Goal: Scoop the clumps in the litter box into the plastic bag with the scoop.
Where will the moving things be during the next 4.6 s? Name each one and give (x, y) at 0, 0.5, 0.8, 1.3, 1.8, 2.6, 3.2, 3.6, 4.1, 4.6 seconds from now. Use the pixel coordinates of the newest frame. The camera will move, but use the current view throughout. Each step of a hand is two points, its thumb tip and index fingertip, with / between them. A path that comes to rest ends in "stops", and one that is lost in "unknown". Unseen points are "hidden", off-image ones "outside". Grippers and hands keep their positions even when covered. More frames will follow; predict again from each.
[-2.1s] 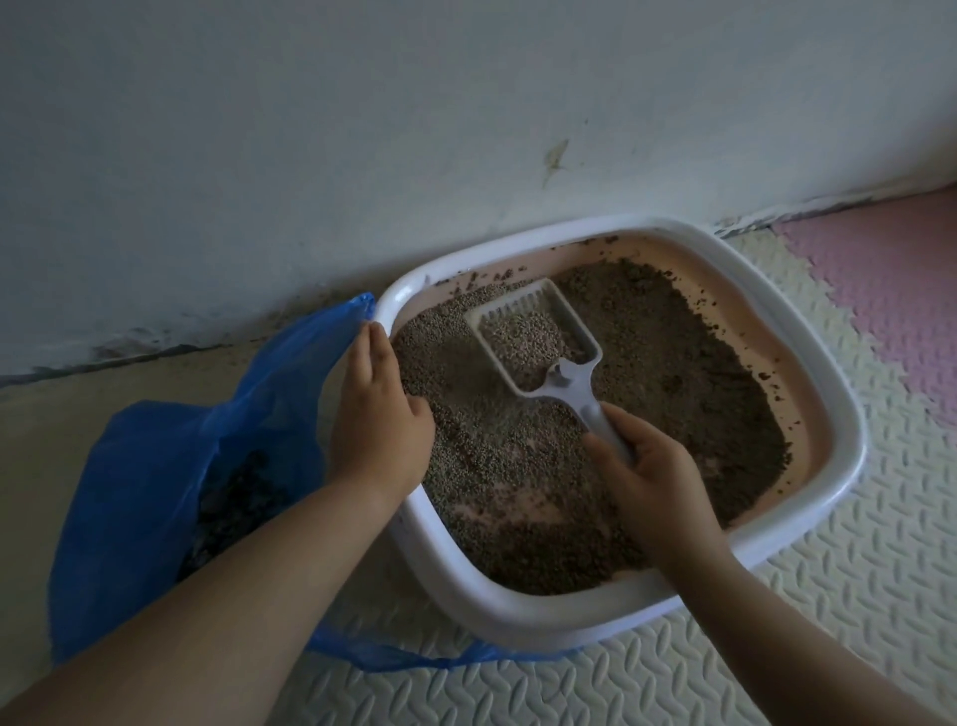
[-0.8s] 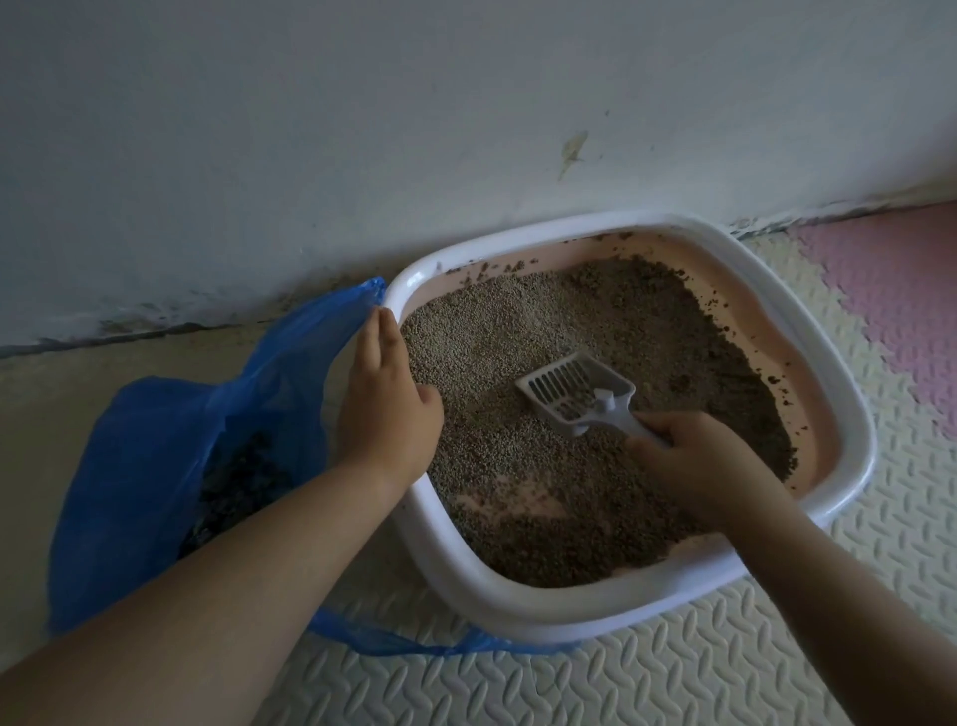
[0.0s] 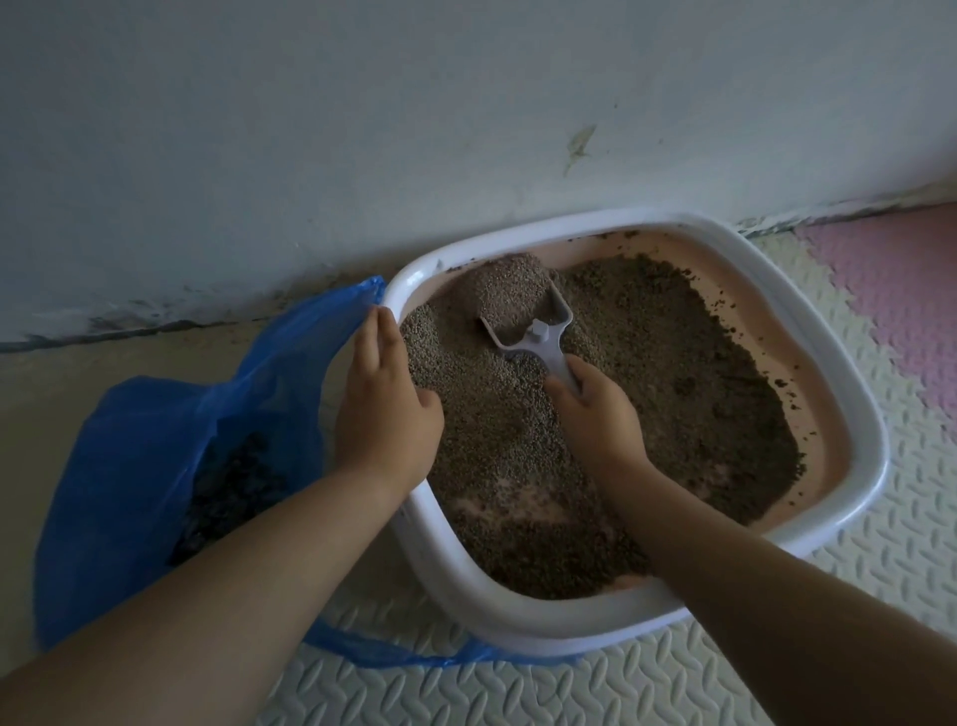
white slotted litter scoop: (535, 328) (570, 345) (628, 355) (619, 334) (626, 315) (647, 328) (663, 320) (649, 312) (640, 329) (635, 356)
left hand: (420, 372)/(378, 296) (422, 372)/(381, 296) (425, 380)/(382, 302) (434, 388)/(391, 302) stops
right hand: (551, 375)/(544, 373) (593, 411)/(594, 378) (642, 413)/(649, 372) (633, 333)/(646, 357) (633, 356)/(641, 343) (641, 395)/(655, 362) (663, 357)/(649, 361) (639, 357)/(652, 335) (639, 399)/(660, 354) (653, 438)/(660, 385)

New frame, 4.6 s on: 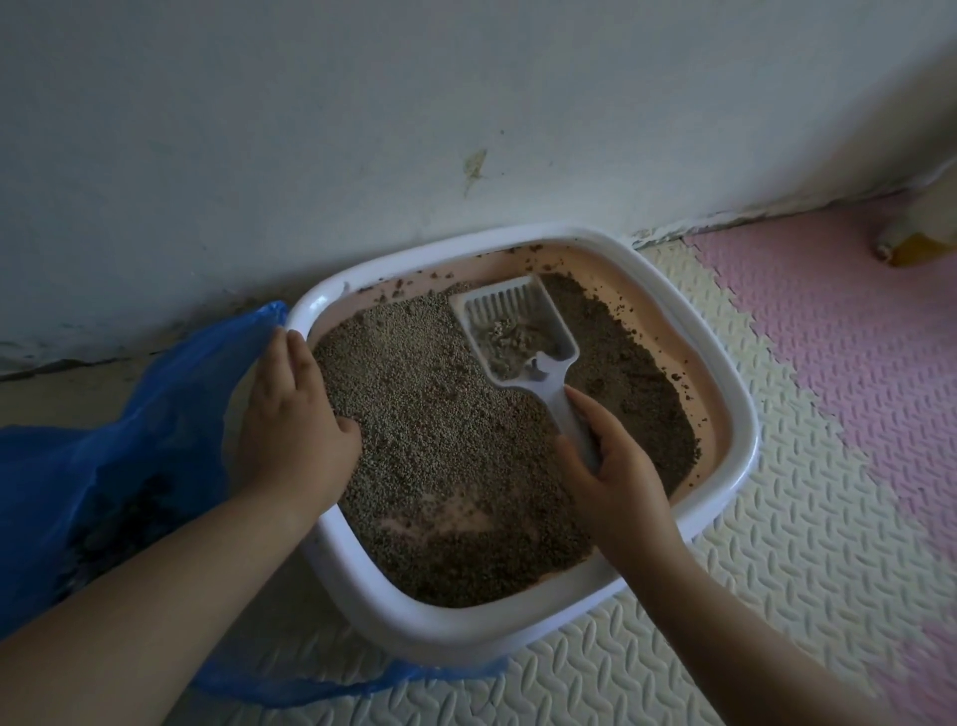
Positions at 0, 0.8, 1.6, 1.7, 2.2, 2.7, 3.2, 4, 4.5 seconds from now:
white slotted litter scoop: (534, 364) (446, 409) (57, 528) (64, 520) (137, 533) (430, 463) (487, 441) (535, 397) (615, 377)
blue plastic bag: (102, 501) (102, 501) (116, 567) (102, 572) (81, 603) (72, 537) stops
left hand: (341, 411)/(292, 332) (285, 433)/(275, 363) outside outside outside (313, 492)/(322, 480) (504, 464)/(504, 485) (519, 397)/(499, 397) (598, 379)/(579, 388)
right hand: (555, 439)/(559, 389) (494, 486)/(485, 428) (216, 557)/(96, 524) (268, 564)/(141, 520) (252, 548)/(200, 528) (473, 540)/(469, 488) (459, 520)/(494, 485) (677, 486)/(669, 491) (681, 484)/(664, 495)

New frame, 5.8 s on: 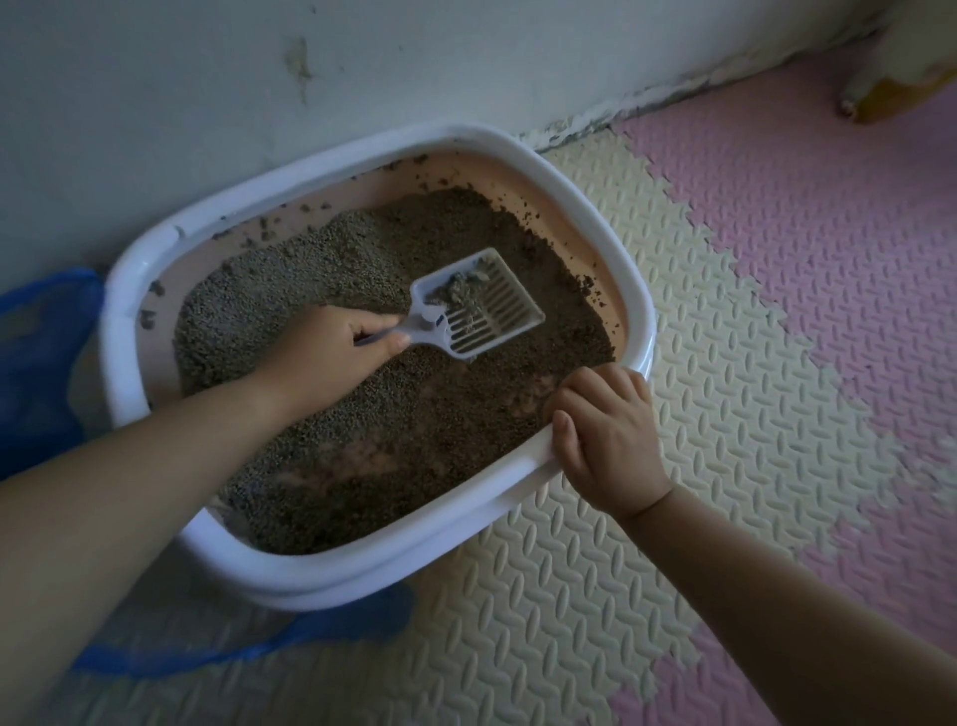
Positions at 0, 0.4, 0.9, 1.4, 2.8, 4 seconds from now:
white slotted litter scoop: (446, 317) (440, 290) (495, 282) (460, 312) (486, 321) (407, 275)
left hand: (406, 331)/(401, 306) (421, 292)/(418, 306) (478, 290)/(472, 286) (427, 327)/(418, 308) (448, 336)/(440, 314) (395, 266)/(368, 277)

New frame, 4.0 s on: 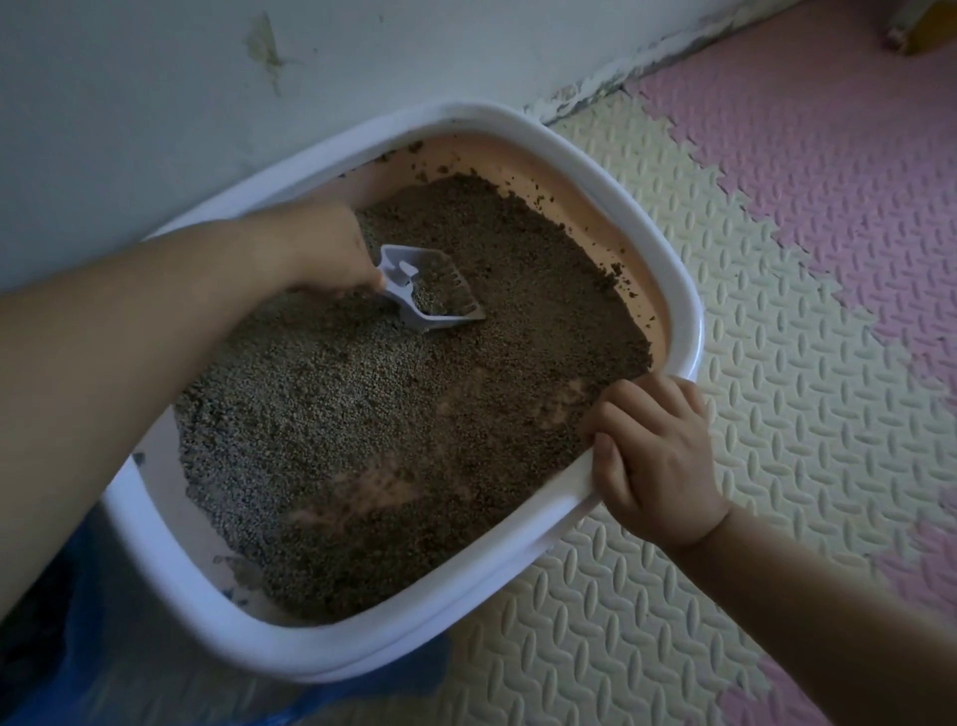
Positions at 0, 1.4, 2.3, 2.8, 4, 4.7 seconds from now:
white slotted litter scoop: (410, 281) (400, 316) (356, 353) (406, 371) (544, 314) (442, 291)
left hand: (396, 274)/(366, 287) (345, 338)/(337, 307) (297, 381)/(300, 345) (365, 389)/(365, 366) (514, 326)/(513, 312) (418, 311)/(421, 309)

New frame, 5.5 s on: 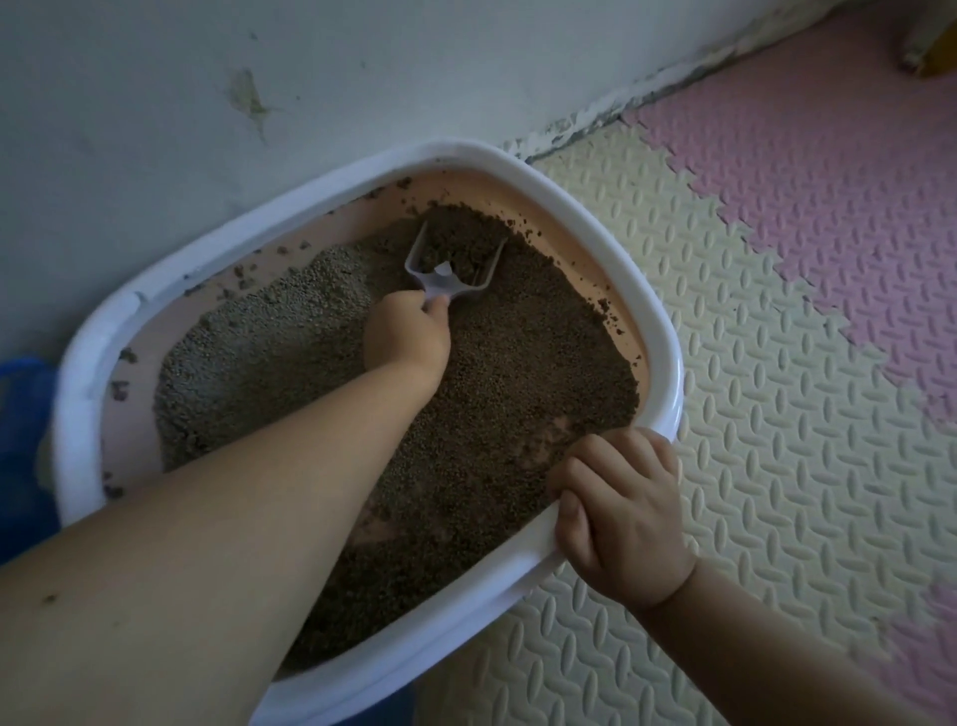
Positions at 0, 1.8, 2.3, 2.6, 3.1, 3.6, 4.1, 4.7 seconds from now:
white slotted litter scoop: (446, 271) hidden (301, 504) (342, 522) (354, 522) (324, 426) (283, 435) (272, 465)

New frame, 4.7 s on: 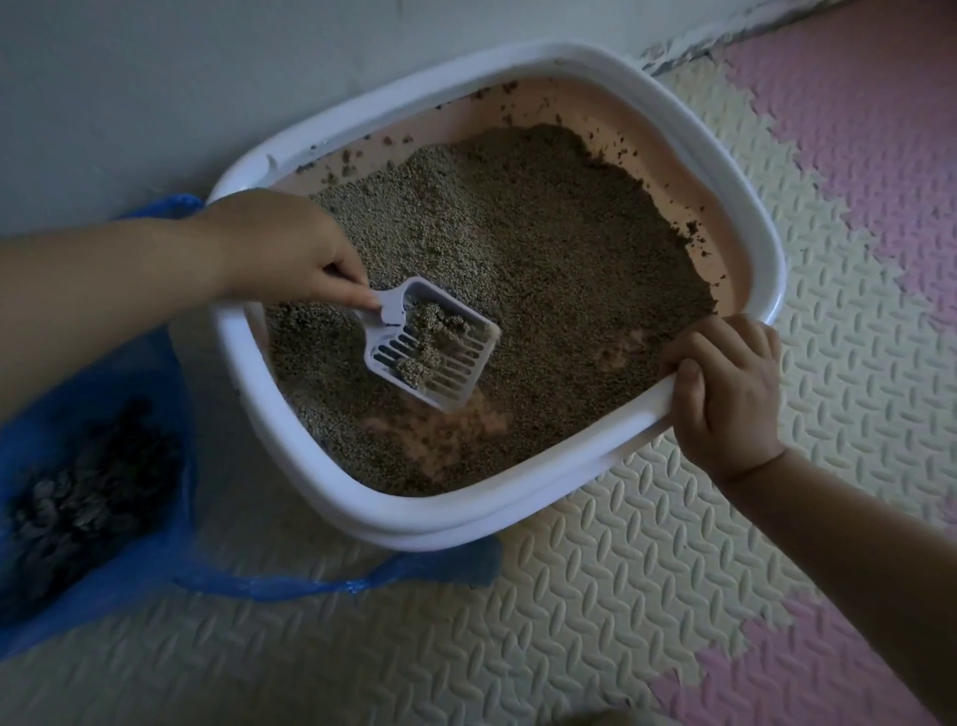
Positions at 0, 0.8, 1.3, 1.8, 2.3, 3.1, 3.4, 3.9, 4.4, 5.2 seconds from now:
white slotted litter scoop: (407, 326) (549, 342) (519, 304) (495, 279) (480, 268) (416, 272) (415, 297) (455, 313) (493, 280) (485, 286)
left hand: (381, 299)/(377, 306) (543, 315)/(519, 309) (494, 288)/(487, 298) (461, 269)/(460, 274) (453, 266)/(448, 278) (395, 310)/(412, 336) (437, 341)/(444, 343) (505, 353)/(500, 360) (389, 404)/(404, 364) (278, 446)/(262, 326)
right hand: (694, 346)/(675, 363) (694, 340)/(672, 363) (694, 343)/(671, 365) (693, 346)/(673, 364) (692, 347)/(672, 364) (671, 347)/(655, 357) (534, 420)/(553, 400) (487, 417)/(507, 377) (542, 365)/(553, 323) (539, 377)/(543, 332)

